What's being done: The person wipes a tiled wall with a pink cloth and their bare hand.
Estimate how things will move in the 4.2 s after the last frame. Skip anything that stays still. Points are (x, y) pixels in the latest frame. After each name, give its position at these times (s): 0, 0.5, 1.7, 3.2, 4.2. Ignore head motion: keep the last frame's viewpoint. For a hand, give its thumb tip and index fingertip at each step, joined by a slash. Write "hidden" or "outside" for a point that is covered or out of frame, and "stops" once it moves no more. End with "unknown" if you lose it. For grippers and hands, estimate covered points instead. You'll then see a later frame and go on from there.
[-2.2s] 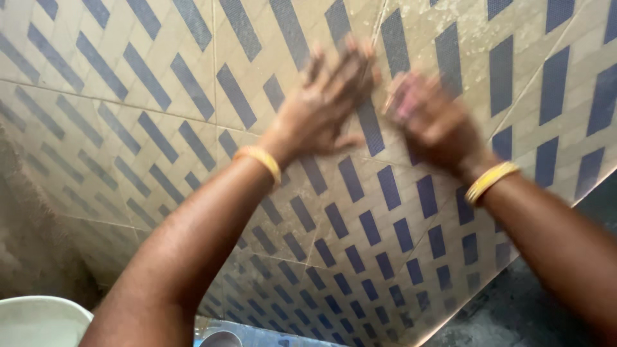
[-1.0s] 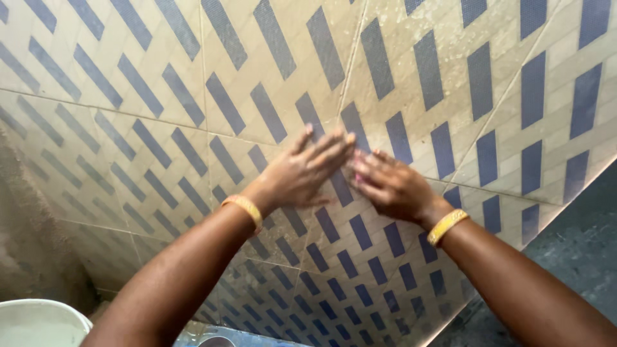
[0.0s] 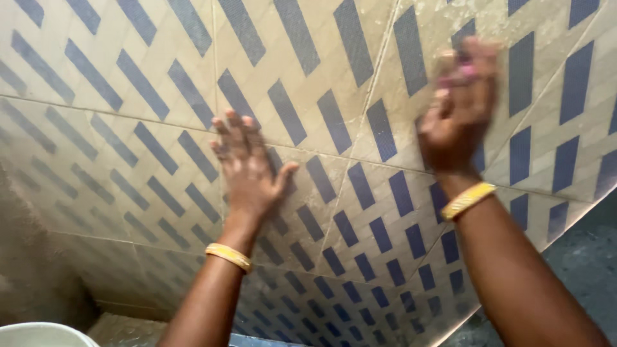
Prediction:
pink cloth: (461, 74) (442, 112) (434, 84) (366, 136) (384, 165)
left hand: (293, 160)/(242, 120) (320, 181)/(283, 131) (311, 193)/(276, 142) (327, 172)/(314, 114) (303, 199)/(292, 148)
right hand: (445, 95)/(437, 62) (433, 109)/(418, 93) (435, 102)/(424, 76) (377, 138)/(365, 137) (390, 171)/(379, 164)

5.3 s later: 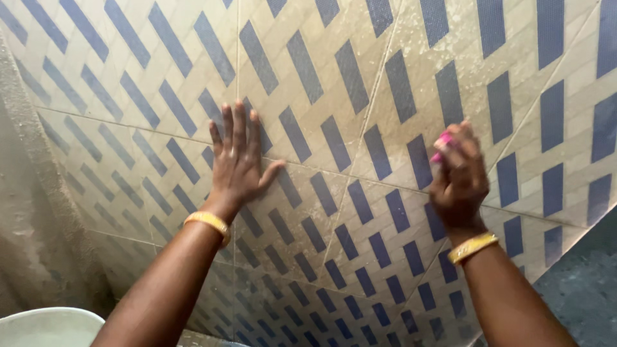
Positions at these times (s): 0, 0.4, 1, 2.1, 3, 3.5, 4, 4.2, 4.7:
pink cloth: (443, 146) (429, 104) (400, 182) (478, 133) (468, 110) (338, 206) (406, 96) (305, 156) (426, 115)
left hand: (284, 162)/(252, 116) (325, 142)/(286, 96) (293, 192)/(286, 144) (278, 153)/(236, 107) (297, 174)/(248, 141) (317, 215)/(297, 173) (316, 176)/(274, 131) (314, 183)/(274, 134) (338, 183)/(298, 135)
right hand: (442, 156)/(437, 146) (433, 121)/(427, 92) (402, 188)/(391, 182) (477, 139)/(473, 122) (463, 123)/(461, 103) (340, 208)/(333, 202) (408, 110)/(396, 89) (322, 152)/(312, 147) (425, 122)/(420, 102)

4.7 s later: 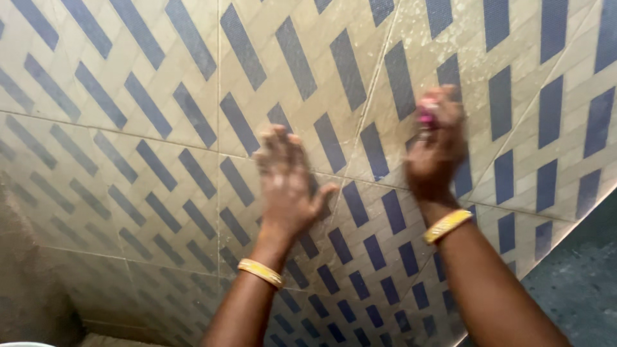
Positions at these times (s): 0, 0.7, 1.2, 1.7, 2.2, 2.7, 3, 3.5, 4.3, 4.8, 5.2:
pink cloth: (427, 114) (481, 116) (486, 125) (359, 162) (337, 165) (483, 128) (325, 176) (417, 147) (382, 205) (404, 166) (390, 151)
left hand: (338, 185)/(295, 136) (303, 172)/(255, 133) (283, 164)/(235, 127) (333, 202)/(309, 156) (350, 214)/(334, 164) (297, 172)/(251, 133) (354, 225)/(346, 178) (315, 185)/(276, 147) (326, 222)/(304, 178) (307, 197)/(281, 152) (333, 204)/(300, 159)
right hand: (425, 120)/(423, 100) (474, 127)/(481, 105) (481, 134)/(487, 117) (372, 165)/(361, 154) (349, 170)/(346, 154) (474, 135)/(475, 119) (332, 171)/(329, 160) (420, 156)/(420, 134) (385, 211)/(381, 202) (411, 174)/(404, 161) (397, 158)/(389, 142)

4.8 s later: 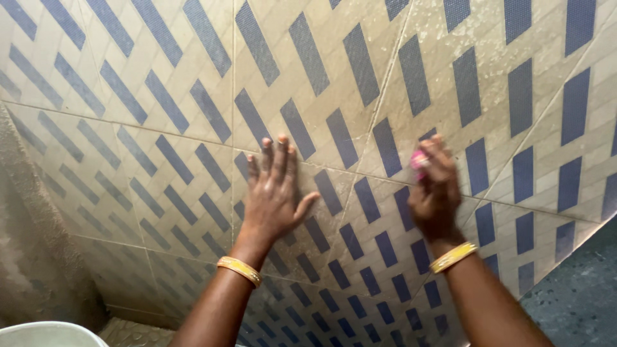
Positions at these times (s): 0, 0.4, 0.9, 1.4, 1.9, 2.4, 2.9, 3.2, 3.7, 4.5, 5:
pink cloth: (419, 162) (404, 147) (411, 186) (396, 185) (393, 139) (438, 179) (398, 184) (478, 130) (342, 179) (459, 146) (331, 162)
left hand: (318, 192)/(293, 146) (344, 200)/(312, 154) (309, 203)/(286, 160) (342, 225)/(332, 176) (360, 205)/(336, 154) (304, 198)/(276, 156) (338, 222)/(327, 174) (322, 184)/(289, 143) (345, 237)/(341, 189) (325, 194)/(300, 147) (362, 232)/(351, 189)
right hand: (426, 170)/(419, 158) (412, 154)/(404, 137) (410, 189)/(410, 180) (406, 190)/(400, 181) (395, 147)/(394, 130) (429, 189)/(428, 177) (398, 191)/(396, 180) (474, 147)/(479, 119) (341, 178)/(338, 171) (457, 158)/(459, 140) (341, 158)/(335, 146)

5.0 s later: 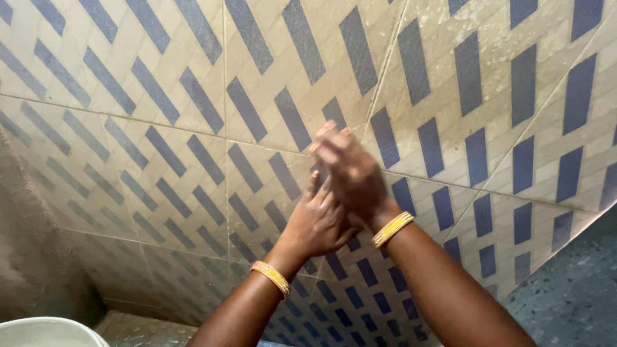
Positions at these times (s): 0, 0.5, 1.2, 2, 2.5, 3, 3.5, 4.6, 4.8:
pink cloth: (328, 154) (437, 172) (483, 111) (448, 170) (437, 153) (346, 131) (423, 173) (318, 136) (327, 175)
left hand: (359, 225)/(348, 182) (307, 193)/(277, 148) (322, 177)/(287, 135) (296, 181)/(257, 142) (330, 196)/(305, 148) (335, 206)/(313, 161) (304, 200)/(280, 157) (369, 248)/(362, 209) (362, 249)/(359, 216)
right hand: (337, 150)/(331, 138) (432, 184)/(431, 166) (478, 119)/(483, 90) (437, 175)/(441, 160) (438, 160)/(437, 144) (355, 138)/(345, 123) (416, 184)/(412, 174) (322, 145)/(314, 132) (325, 177)/(318, 166)

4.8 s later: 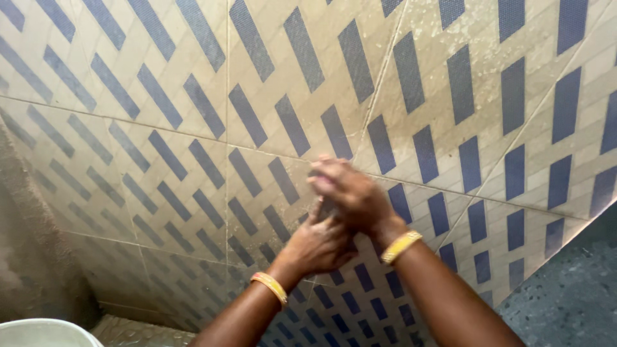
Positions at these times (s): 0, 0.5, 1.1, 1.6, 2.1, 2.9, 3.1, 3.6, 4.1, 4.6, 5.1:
pink cloth: (325, 180) (361, 217) (458, 125) (364, 169) (347, 218) (323, 190) (433, 166) (355, 205) (347, 118) (434, 185) (399, 187)
left hand: (359, 254)/(356, 221) (328, 199)/(302, 155) (326, 192)/(296, 147) (330, 225)/(321, 178) (344, 234)/(338, 186) (360, 252)/(358, 209) (313, 204)/(297, 162) (342, 232)/(335, 184) (347, 226)/(333, 177) (295, 197)/(267, 155) (323, 212)/(304, 166)
right hand: (323, 182)/(317, 171) (364, 212)/(364, 203) (466, 122)/(472, 91) (353, 162)/(358, 149) (357, 206)/(350, 193) (321, 163)/(315, 147) (430, 165)/(446, 138) (365, 197)/(361, 182) (355, 127)/(339, 103) (438, 180)/(443, 155) (412, 194)/(408, 166)

